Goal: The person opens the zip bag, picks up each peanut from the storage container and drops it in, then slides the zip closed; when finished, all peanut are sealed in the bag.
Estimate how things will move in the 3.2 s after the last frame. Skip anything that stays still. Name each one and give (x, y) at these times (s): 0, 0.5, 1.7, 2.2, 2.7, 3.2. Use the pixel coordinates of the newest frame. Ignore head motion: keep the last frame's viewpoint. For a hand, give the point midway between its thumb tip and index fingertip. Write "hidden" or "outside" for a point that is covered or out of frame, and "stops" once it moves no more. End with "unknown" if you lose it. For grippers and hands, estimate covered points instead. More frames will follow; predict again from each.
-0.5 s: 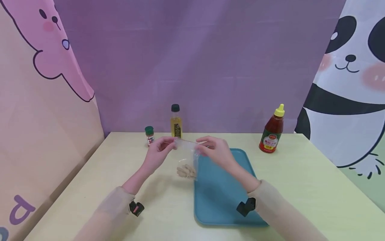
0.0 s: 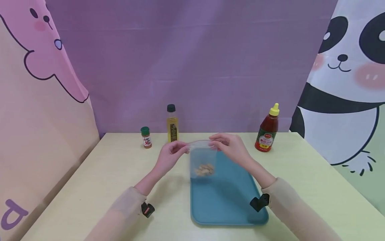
clear zip bag with peanuts: (203, 160) (205, 162) (204, 164) (202, 162) (199, 163) (177, 166)
left hand: (196, 146) (201, 147) (201, 147) (197, 146) (193, 147) (173, 149)
right hand: (217, 141) (219, 143) (209, 149) (218, 148) (218, 147) (197, 150)

